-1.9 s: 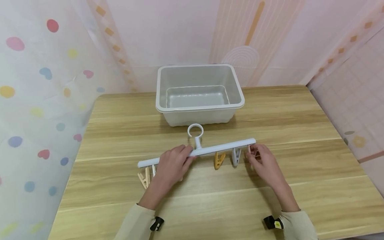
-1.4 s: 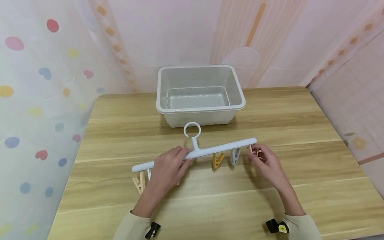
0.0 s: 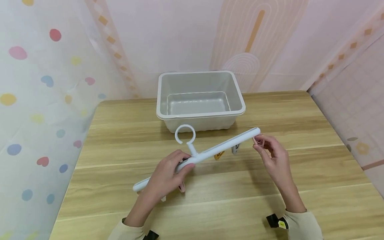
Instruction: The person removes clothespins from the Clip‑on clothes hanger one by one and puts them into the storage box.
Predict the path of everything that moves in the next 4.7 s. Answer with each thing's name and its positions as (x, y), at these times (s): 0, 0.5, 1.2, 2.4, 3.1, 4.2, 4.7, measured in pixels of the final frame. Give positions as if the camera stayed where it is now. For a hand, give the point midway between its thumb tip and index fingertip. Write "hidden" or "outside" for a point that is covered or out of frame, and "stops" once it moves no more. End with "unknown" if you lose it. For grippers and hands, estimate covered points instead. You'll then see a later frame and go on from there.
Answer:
white clip-on clothes hanger: (196, 159) (193, 159) (189, 159) stops
pink clothespin: (259, 143) (256, 144) (254, 141) (248, 145) (259, 140) (233, 112) (222, 103)
gray clothespin: (235, 149) (234, 149) (229, 149) (227, 155) (224, 152) (221, 157) (221, 157)
left hand: (186, 163) (183, 162) (180, 163) (173, 162) stops
right hand: (245, 142) (242, 145) (239, 141) (238, 145) (245, 142) (223, 113) (214, 106)

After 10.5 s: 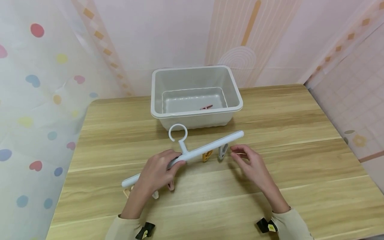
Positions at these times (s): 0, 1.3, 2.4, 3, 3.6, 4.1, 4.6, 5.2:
gray clothespin: (223, 152) (227, 157) (234, 148) (230, 151) (233, 153) (232, 148) (234, 148) (235, 147)
right hand: (222, 150) (214, 158) (222, 151) (217, 155) (221, 156) (219, 149) (222, 150) (224, 149)

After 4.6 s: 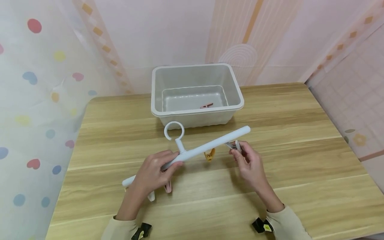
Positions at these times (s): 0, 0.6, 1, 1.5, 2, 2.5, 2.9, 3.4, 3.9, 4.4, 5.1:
gray clothespin: (235, 147) (237, 146) (235, 145) (237, 148) (237, 149) (239, 149) (238, 147) (235, 139) (232, 132) (230, 127) (225, 119)
right hand: (223, 149) (225, 148) (226, 146) (224, 149) (224, 150) (226, 151) (226, 149) (224, 144) (222, 135) (220, 131) (214, 123)

